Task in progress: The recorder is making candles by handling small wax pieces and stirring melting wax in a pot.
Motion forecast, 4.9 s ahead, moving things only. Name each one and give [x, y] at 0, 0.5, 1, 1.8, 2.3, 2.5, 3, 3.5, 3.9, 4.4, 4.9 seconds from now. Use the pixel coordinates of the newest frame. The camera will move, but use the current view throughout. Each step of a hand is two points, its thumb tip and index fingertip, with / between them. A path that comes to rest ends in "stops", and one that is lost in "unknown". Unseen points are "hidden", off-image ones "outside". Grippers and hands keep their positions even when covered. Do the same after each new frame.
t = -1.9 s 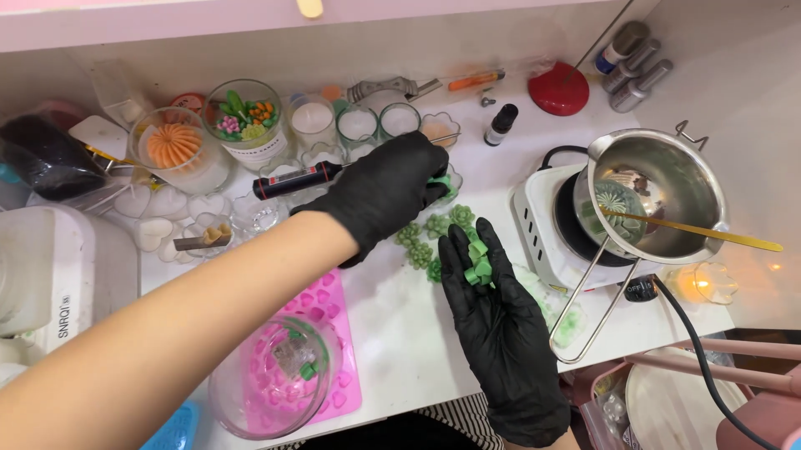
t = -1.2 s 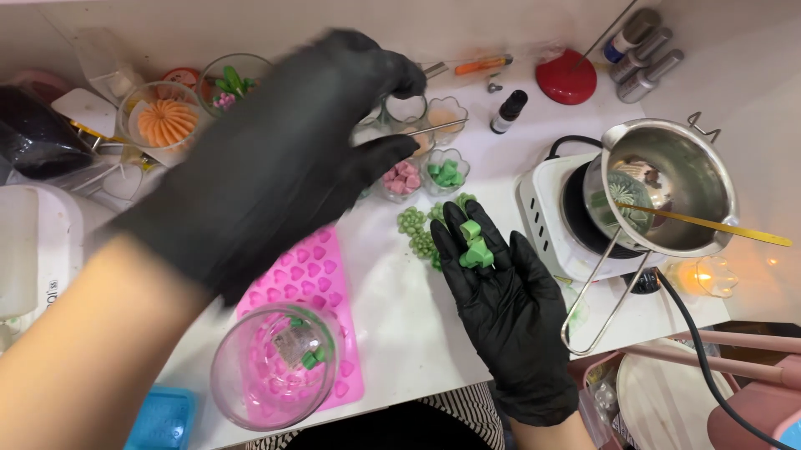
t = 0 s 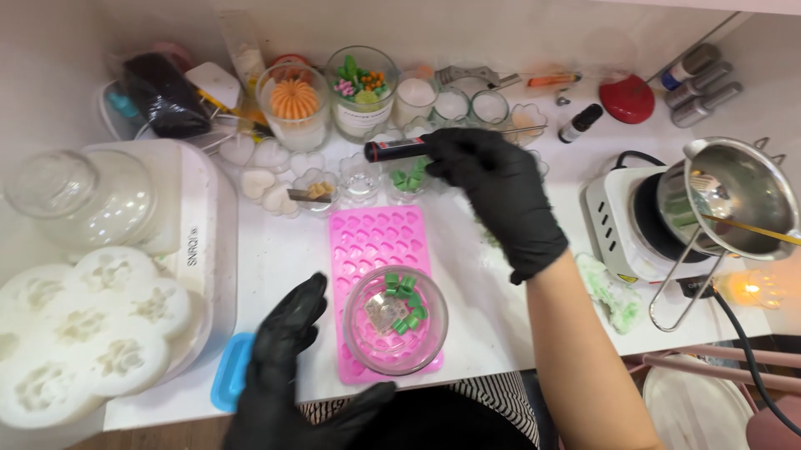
clear glass jar: [396, 319] [395, 311] [399, 310] [437, 325] [438, 343] [446, 380] [511, 115] outside outside outside hidden
bunch of green wax hearts: [405, 302] [401, 296] [404, 295] [422, 303] [426, 285] [446, 270] [465, 306] [493, 294] [511, 295] [557, 296] [542, 300]
left hand: [378, 380]/[319, 296] [439, 366]/[346, 260] [436, 359]/[349, 261] [383, 274]/[431, 279] [365, 279]/[428, 277] [442, 439]/[422, 287] [554, 235]/outside outside outside [449, 162]/[518, 86] [504, 311]/[525, 279]
right hand: [446, 158]/[440, 138] [472, 152]/[464, 127] [476, 157]/[463, 131] [442, 258]/[416, 251] [459, 283]/[417, 266] [467, 242]/[431, 221] [448, 257]/[454, 274] [477, 252]/[492, 274] [507, 247]/[499, 258] [571, 243]/[502, 210] [537, 237]/[468, 207]

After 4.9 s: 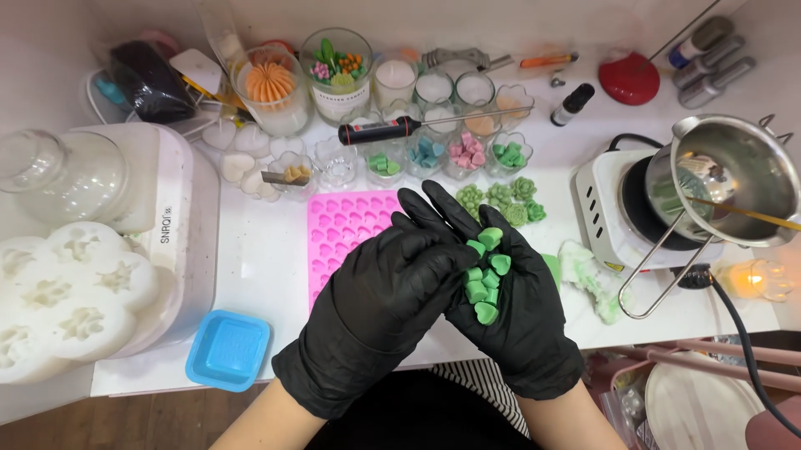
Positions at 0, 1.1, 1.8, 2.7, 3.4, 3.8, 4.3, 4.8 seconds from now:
bunch of green wax hearts: [486, 274] [462, 255] [469, 232] [463, 238] [463, 255] [454, 253] [454, 258] [527, 202]
green wax heart piece: hidden [449, 273] [366, 141] [375, 128] [375, 128] [375, 128] [375, 128] hidden
pale green wax heart: hidden hidden [477, 211] [465, 218] [440, 217] [432, 211] [428, 215] hidden
left hand: [450, 283]/[467, 253] [450, 296]/[456, 251] [371, 149]/[368, 121] [415, 220]/[426, 185] [441, 236]/[432, 204] [416, 224]/[420, 201] [425, 233]/[422, 209] [389, 217]/[392, 190]
right hand: [485, 215]/[423, 187] [476, 208]/[429, 182] [480, 189]/[448, 159] [489, 176]/[424, 158] [480, 182]/[409, 169] [473, 190]/[408, 178] [466, 197]/[406, 187] [547, 160]/[526, 151]

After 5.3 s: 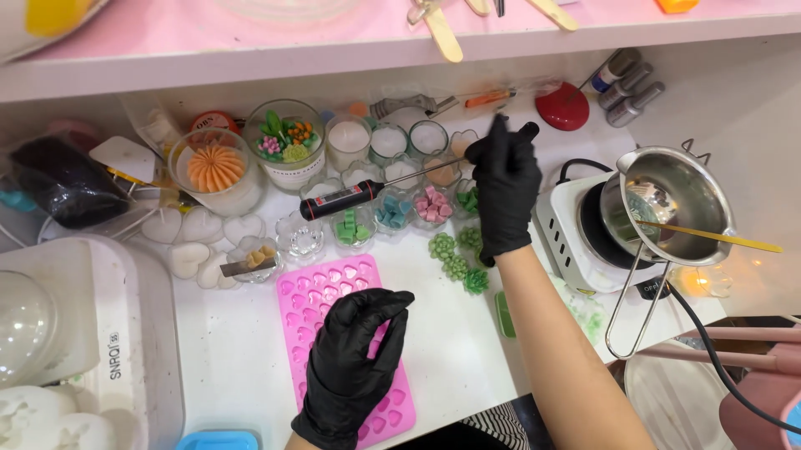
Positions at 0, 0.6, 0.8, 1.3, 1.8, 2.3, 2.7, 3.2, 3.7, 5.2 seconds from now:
green wax heart piece: hidden hidden hidden hidden hidden hidden hidden hidden [484, 239] [465, 238]
right hand: [497, 129]/[482, 147] [452, 157]/[462, 169] [449, 159]/[461, 170] [451, 162]/[462, 170] [474, 154]/[460, 165] [568, 147]/[509, 150] [464, 234]/[464, 215] [444, 235]/[451, 226] [467, 241]/[474, 226] [464, 242]/[472, 229]

